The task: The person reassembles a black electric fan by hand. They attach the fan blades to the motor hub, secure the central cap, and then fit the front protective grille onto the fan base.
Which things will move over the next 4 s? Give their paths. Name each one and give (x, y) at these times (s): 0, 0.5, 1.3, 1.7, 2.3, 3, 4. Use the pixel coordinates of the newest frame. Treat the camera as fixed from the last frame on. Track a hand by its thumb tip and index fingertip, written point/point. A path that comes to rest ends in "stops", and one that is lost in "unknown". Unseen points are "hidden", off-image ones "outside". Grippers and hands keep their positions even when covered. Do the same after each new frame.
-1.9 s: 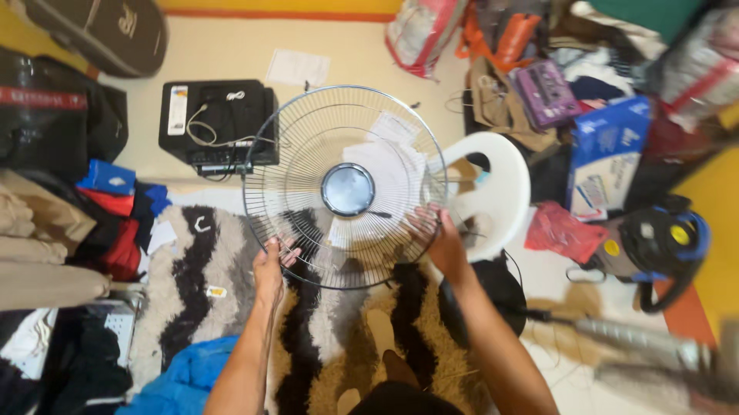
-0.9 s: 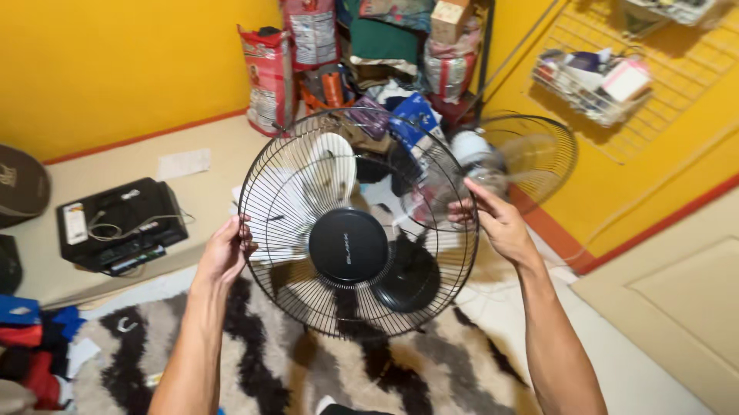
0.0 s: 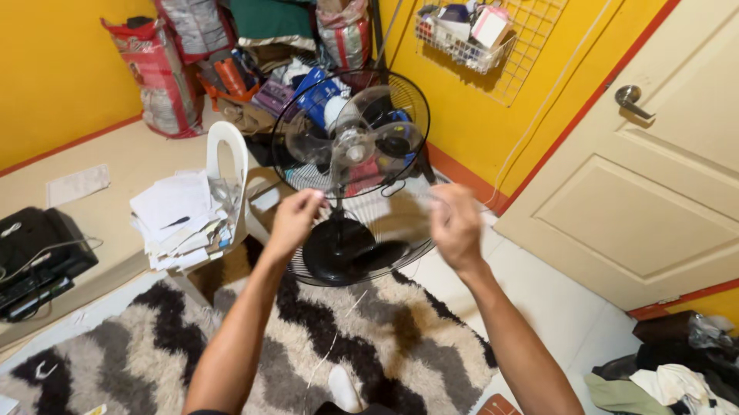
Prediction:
black wire front fan grille: (364, 240) (363, 227) (354, 201) (367, 198) (374, 153) (358, 132) (356, 133)
left hand: (322, 191)/(328, 201) (313, 165)/(312, 145) (254, 155)/(253, 150) (314, 156)/(313, 160) (312, 116)/(306, 119) (292, 96)/(285, 101) (292, 108)/(290, 112)
right hand: (436, 202)/(435, 191) (427, 173)/(429, 190) (435, 162)/(434, 180) (422, 152)/(426, 169) (417, 98)/(417, 99) (394, 72)/(398, 72) (394, 82)/(398, 80)

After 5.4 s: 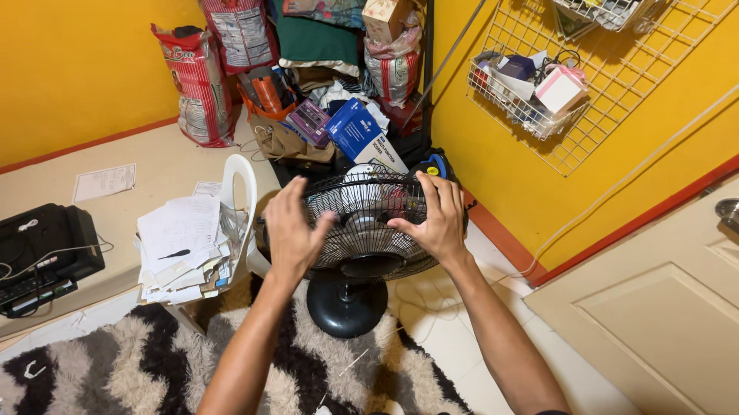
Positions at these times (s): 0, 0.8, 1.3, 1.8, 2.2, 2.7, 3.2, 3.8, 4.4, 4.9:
left hand: (335, 211)/(302, 177) (356, 225)/(337, 168) (358, 226)/(338, 169) (361, 225)/(340, 169) (364, 224)/(344, 168) (369, 223)/(348, 170) (365, 226)/(345, 171) (347, 228)/(327, 167) (352, 220)/(329, 175) (355, 221)/(330, 174)
right hand: (387, 224)/(421, 171) (476, 205)/(482, 187) (473, 190)/(436, 197) (484, 175)/(441, 198) (475, 150)/(435, 185) (454, 151)/(426, 184) (452, 157)/(424, 186) (460, 207)/(435, 208) (459, 205)/(434, 208) (457, 196)/(449, 189)

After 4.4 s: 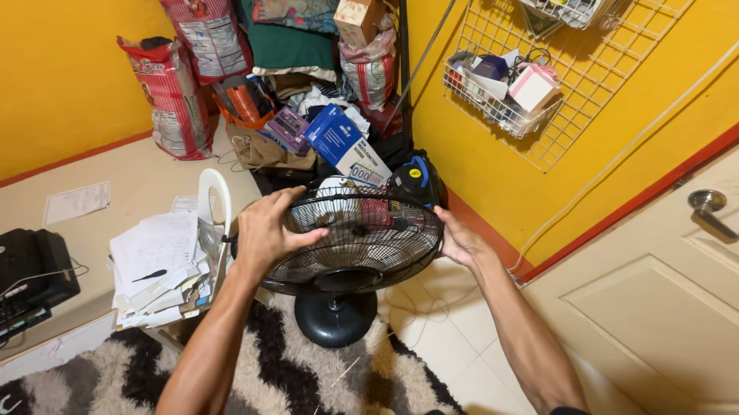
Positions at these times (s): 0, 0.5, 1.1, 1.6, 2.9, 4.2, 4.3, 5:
black wire front fan grille: (346, 250) (346, 252) (339, 264) (342, 258) (340, 255) (350, 249) (372, 246) (360, 250)
black electric stand fan: (343, 236) (338, 239) (317, 256) (314, 253) (313, 246) (325, 241) (347, 237) (342, 239)
left hand: (326, 233)/(300, 189) (328, 235)/(300, 188) (227, 220)/(232, 204) (278, 260)/(259, 227) (242, 232)/(270, 228) (250, 250)/(270, 246) (257, 260)/(269, 259) (267, 279)/(280, 272)
right hand: (438, 210)/(414, 214) (432, 202)/(426, 194) (299, 235)/(334, 189) (313, 209)/(340, 191) (317, 193)/(337, 187) (326, 192)/(340, 175) (354, 187)/(365, 174) (469, 219)/(449, 211)

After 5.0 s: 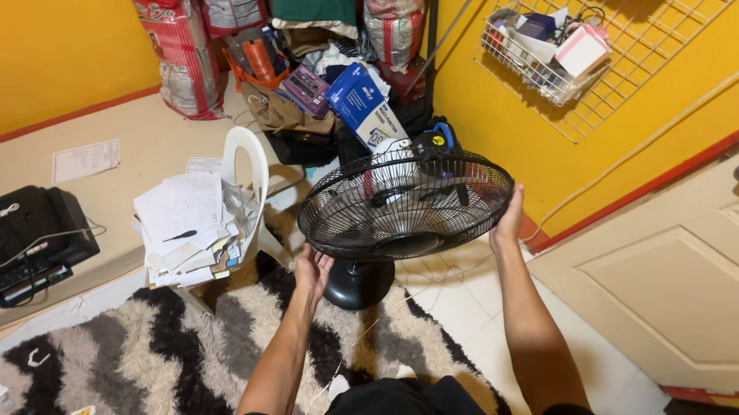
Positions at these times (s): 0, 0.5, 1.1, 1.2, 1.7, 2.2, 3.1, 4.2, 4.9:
black electric stand fan: (388, 205) (386, 205) (386, 203) (387, 202) (388, 205) (389, 201) (396, 205) stops
left hand: (309, 244)/(321, 237) (320, 248)/(316, 243) (316, 243)/(305, 245) (316, 243)/(305, 244) (315, 246)/(312, 243) (310, 239)/(318, 232) (353, 161)/(350, 158) (349, 166)/(347, 169) (352, 165)/(347, 171)
right hand: (523, 187)/(500, 179) (518, 186)/(497, 177) (516, 187)/(499, 178) (515, 187)/(499, 178) (513, 187)/(498, 176) (513, 193)/(497, 182) (458, 230)/(447, 220) (471, 220)/(455, 215) (469, 222)/(459, 218)

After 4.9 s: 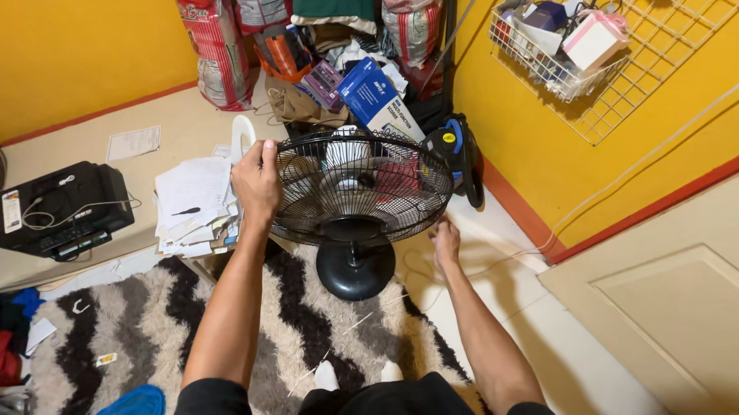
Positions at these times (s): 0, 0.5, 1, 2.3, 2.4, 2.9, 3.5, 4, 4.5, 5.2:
black wire front fan grille: (354, 199) (344, 202) (352, 207) (361, 206) (354, 206) (350, 199) (349, 201) (348, 204) (348, 205) (332, 201)
black electric stand fan: (351, 191) (346, 191) (346, 191) (351, 190) (350, 191) (347, 190) (343, 193) (340, 195) (340, 196) (321, 190)
left hand: (268, 141)/(275, 149) (229, 196)/(237, 196) (254, 204)/(266, 194) (285, 231)/(310, 226) (278, 228)/(295, 219) (260, 231)/(281, 233) (235, 186)/(255, 185) (256, 157)/(275, 162) (261, 154)/(279, 159) (303, 145)/(297, 142)
right hand: (443, 218)/(434, 214) (452, 200)/(442, 205) (452, 209)/(443, 203) (431, 217)/(419, 211) (442, 212)/(431, 205) (452, 209)/(439, 205) (460, 179)/(445, 173) (444, 141)/(419, 162) (441, 145)/(427, 156) (349, 142)/(369, 131)

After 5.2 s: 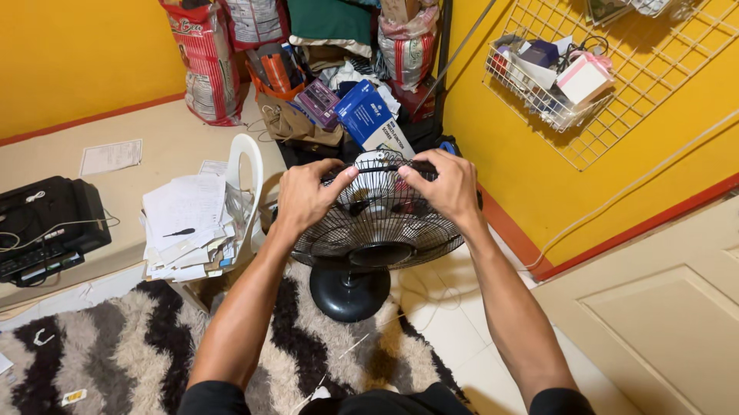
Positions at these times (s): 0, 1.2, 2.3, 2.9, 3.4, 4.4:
left hand: (356, 172)/(341, 167) (356, 175)/(355, 166) (353, 180)/(353, 173) (348, 184)/(349, 175) (284, 207)/(286, 196) (280, 178)/(296, 183)
right hand: (400, 170)/(416, 159) (407, 175)/(404, 165) (402, 180)/(399, 166) (404, 183)/(403, 167) (465, 186)/(459, 176) (466, 169)/(449, 178)

